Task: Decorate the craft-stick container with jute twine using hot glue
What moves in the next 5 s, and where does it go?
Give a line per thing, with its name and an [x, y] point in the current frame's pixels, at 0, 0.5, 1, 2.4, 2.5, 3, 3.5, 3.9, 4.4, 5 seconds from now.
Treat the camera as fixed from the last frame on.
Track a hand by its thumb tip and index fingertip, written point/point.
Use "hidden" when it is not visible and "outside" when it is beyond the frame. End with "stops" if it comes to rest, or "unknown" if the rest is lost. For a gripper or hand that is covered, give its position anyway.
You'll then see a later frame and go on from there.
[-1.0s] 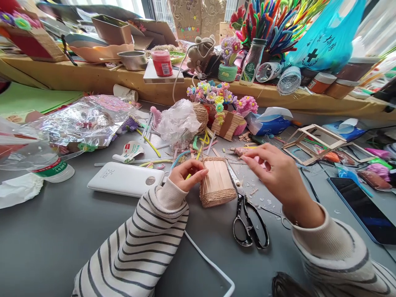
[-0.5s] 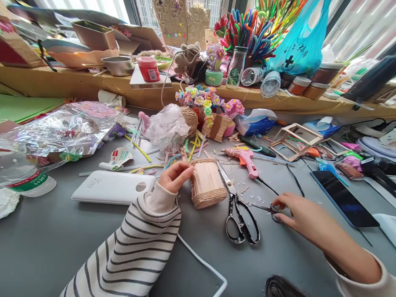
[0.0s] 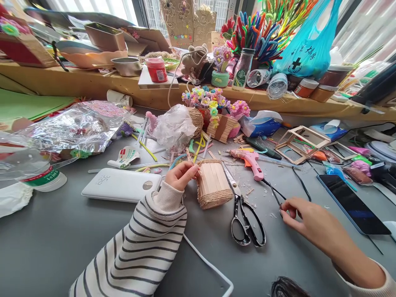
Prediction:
small silver scissors: [278, 203] [247, 188] [238, 185] [212, 185] [213, 185] [213, 185] [217, 181] [235, 165] [264, 190] [255, 196]
right hand: [284, 213]/[286, 216] [249, 194]/[249, 193] [233, 196]/[248, 206] [221, 196]/[244, 200] [221, 195]/[243, 199] [222, 194]/[241, 198] [226, 189]/[243, 195] [233, 177]/[250, 186] [266, 195]/[269, 199] [244, 175]/[242, 175]

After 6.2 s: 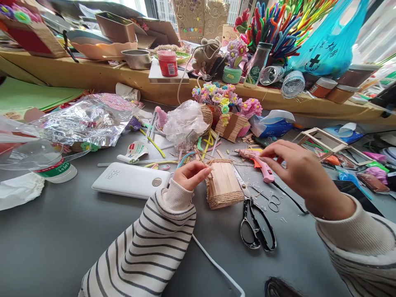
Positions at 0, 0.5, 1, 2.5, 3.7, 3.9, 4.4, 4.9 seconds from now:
left hand: [213, 169]/[209, 172] [213, 169]/[208, 173] [214, 173]/[210, 175] [221, 179]/[212, 162] [222, 182]/[224, 184] [222, 181]/[224, 183] [217, 192]/[230, 186] [229, 220]/[243, 204]
right hand: [263, 159]/[261, 160] [334, 147]/[335, 145] [288, 168]/[285, 168] [243, 183]/[241, 184] [247, 180]/[244, 179] [247, 186]/[243, 184] [246, 190]/[242, 190] [251, 192]/[247, 189]

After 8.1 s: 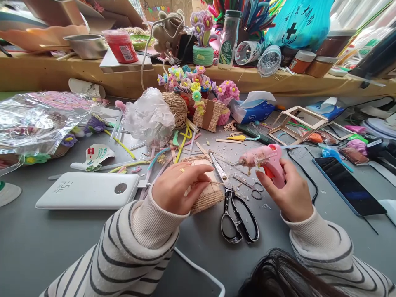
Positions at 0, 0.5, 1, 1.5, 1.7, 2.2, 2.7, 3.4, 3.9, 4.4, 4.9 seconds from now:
pink hot glue gun: [265, 161] [261, 169] [261, 169] [262, 170] [262, 170] [263, 171] [264, 171] [265, 170] stops
right hand: [257, 173]/[269, 165] [256, 182]/[269, 171] [257, 182]/[269, 173] [259, 182]/[271, 172] [260, 183]/[270, 173] [261, 183]/[271, 172] [264, 182]/[271, 172] [266, 182]/[273, 173] [259, 182]/[272, 178] [260, 182]/[273, 185] [262, 183]/[275, 189]

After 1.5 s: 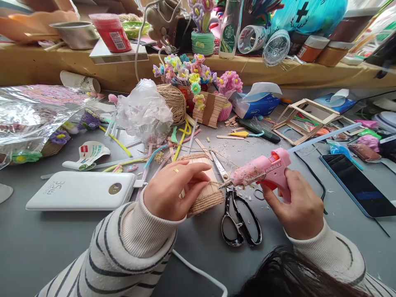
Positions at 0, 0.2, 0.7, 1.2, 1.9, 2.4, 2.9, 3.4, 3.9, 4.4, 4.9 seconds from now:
right hand: [263, 182]/[275, 172] [264, 183]/[274, 172] [264, 183]/[275, 172] [268, 182]/[276, 172] [270, 182]/[278, 173] [262, 182]/[277, 178] [264, 183]/[278, 185] [266, 183]/[281, 190] [268, 184]/[278, 181] stops

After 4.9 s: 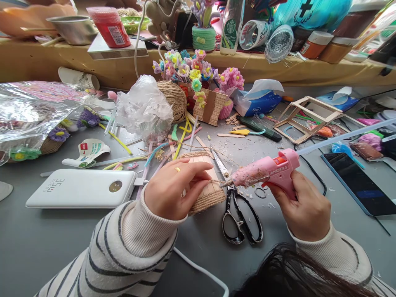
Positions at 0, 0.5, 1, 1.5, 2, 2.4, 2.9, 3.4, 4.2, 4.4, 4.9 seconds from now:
pink hot glue gun: [272, 170] [275, 168] [277, 168] [274, 169] [273, 169] [271, 169] [273, 171] [272, 158] [266, 159] stops
right hand: [269, 183]/[278, 179] [267, 180]/[282, 178] [267, 179]/[281, 178] [268, 181]/[278, 177] [267, 180]/[278, 177] [266, 179]/[276, 181] [269, 181]/[280, 180] [265, 166]/[281, 160] [231, 184]/[227, 181] [230, 186]/[227, 183] [232, 188]/[226, 187]

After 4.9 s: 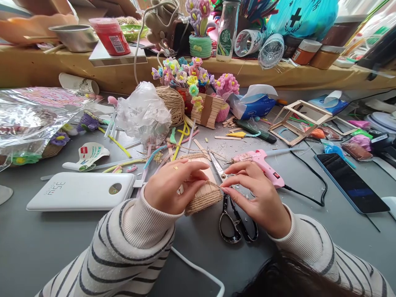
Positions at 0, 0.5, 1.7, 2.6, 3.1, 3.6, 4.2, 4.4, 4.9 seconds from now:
left hand: [202, 180]/[211, 171] [202, 179]/[211, 169] [206, 212]/[211, 192] [206, 201]/[214, 190] [208, 201]/[214, 192] [209, 201]/[215, 191] [209, 200]/[214, 193] [210, 201]/[215, 192] [208, 201]/[213, 177]

